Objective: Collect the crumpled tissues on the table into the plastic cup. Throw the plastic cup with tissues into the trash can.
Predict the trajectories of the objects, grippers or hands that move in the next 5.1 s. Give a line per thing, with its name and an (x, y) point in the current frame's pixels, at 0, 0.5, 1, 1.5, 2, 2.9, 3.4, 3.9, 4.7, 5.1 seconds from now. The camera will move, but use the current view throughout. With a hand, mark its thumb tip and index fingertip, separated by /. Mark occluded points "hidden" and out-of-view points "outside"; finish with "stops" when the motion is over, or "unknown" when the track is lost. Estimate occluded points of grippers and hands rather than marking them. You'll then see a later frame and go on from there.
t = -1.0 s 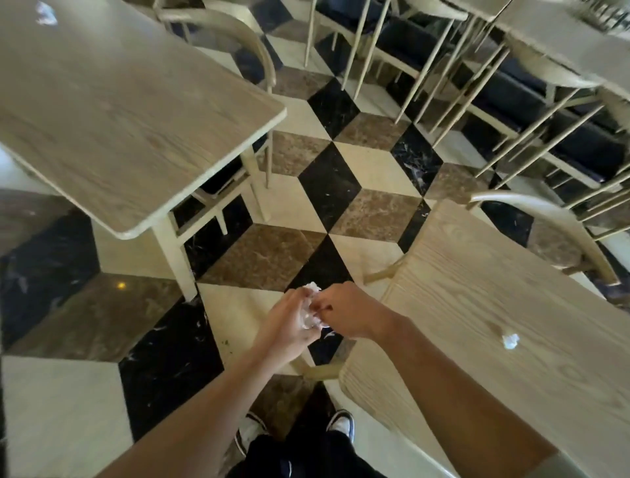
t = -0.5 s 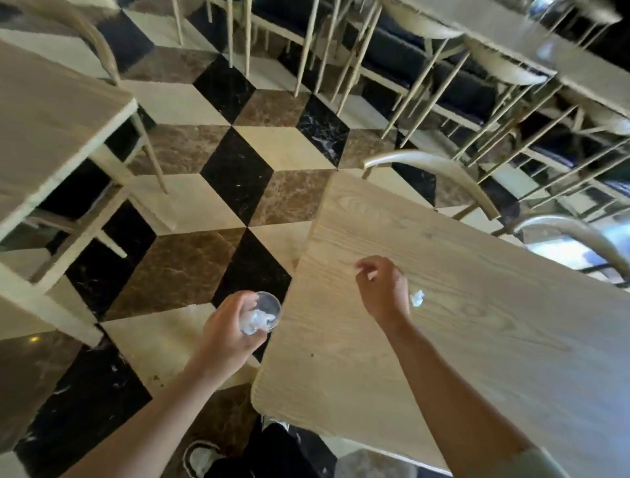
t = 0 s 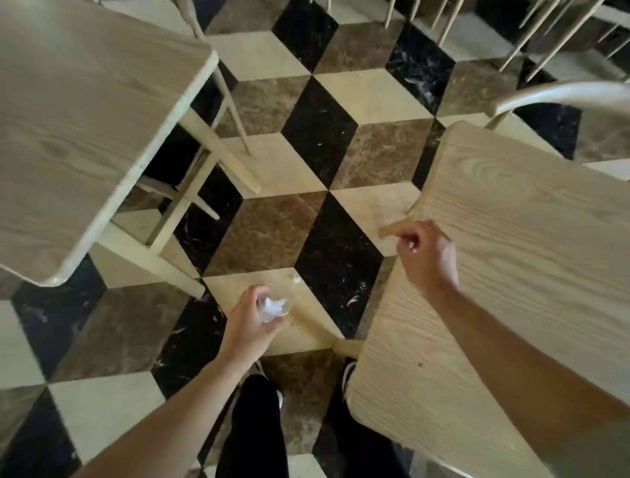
clear plastic cup with tissues: (272, 309) (230, 270) (246, 292) (220, 265) (64, 254) outside outside outside outside outside
tiny white tissue scrap: (296, 280) (296, 280) (280, 284) hidden hidden hidden hidden hidden hidden hidden
crumpled white tissue wad: (273, 309) (228, 271) (245, 292) (194, 284) (48, 259) outside outside outside hidden hidden
left hand: (284, 318)/(273, 290) (237, 278)/(231, 263) (247, 298)/(247, 285) (232, 271)/(228, 259) (70, 267)/(48, 241) outside outside outside outside outside
right hand: (405, 245)/(397, 239) (279, 289)/(278, 280) (278, 286)/(275, 284) (224, 257)/(219, 264) (61, 215)/(29, 240) outside outside outside outside outside

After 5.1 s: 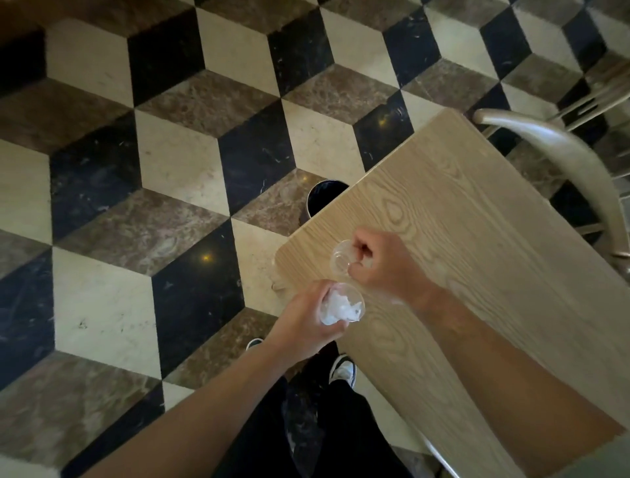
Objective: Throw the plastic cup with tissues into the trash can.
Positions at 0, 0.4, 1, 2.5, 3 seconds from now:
clear plastic cup with tissues: (341, 306) (287, 290) (207, 217) (367, 99) (369, 91)
empty clear plastic cup: (348, 257) (332, 257) (228, 211) hidden hidden
left hand: (348, 319)/(340, 289) (293, 300)/(284, 267) (214, 227)/(208, 192) (358, 73)/(382, 73) (387, 64)/(394, 76)
right hand: (353, 263)/(359, 260) (336, 249)/(322, 239) (209, 213)/(212, 210) (370, 116)/(368, 111) (355, 127)/(359, 144)

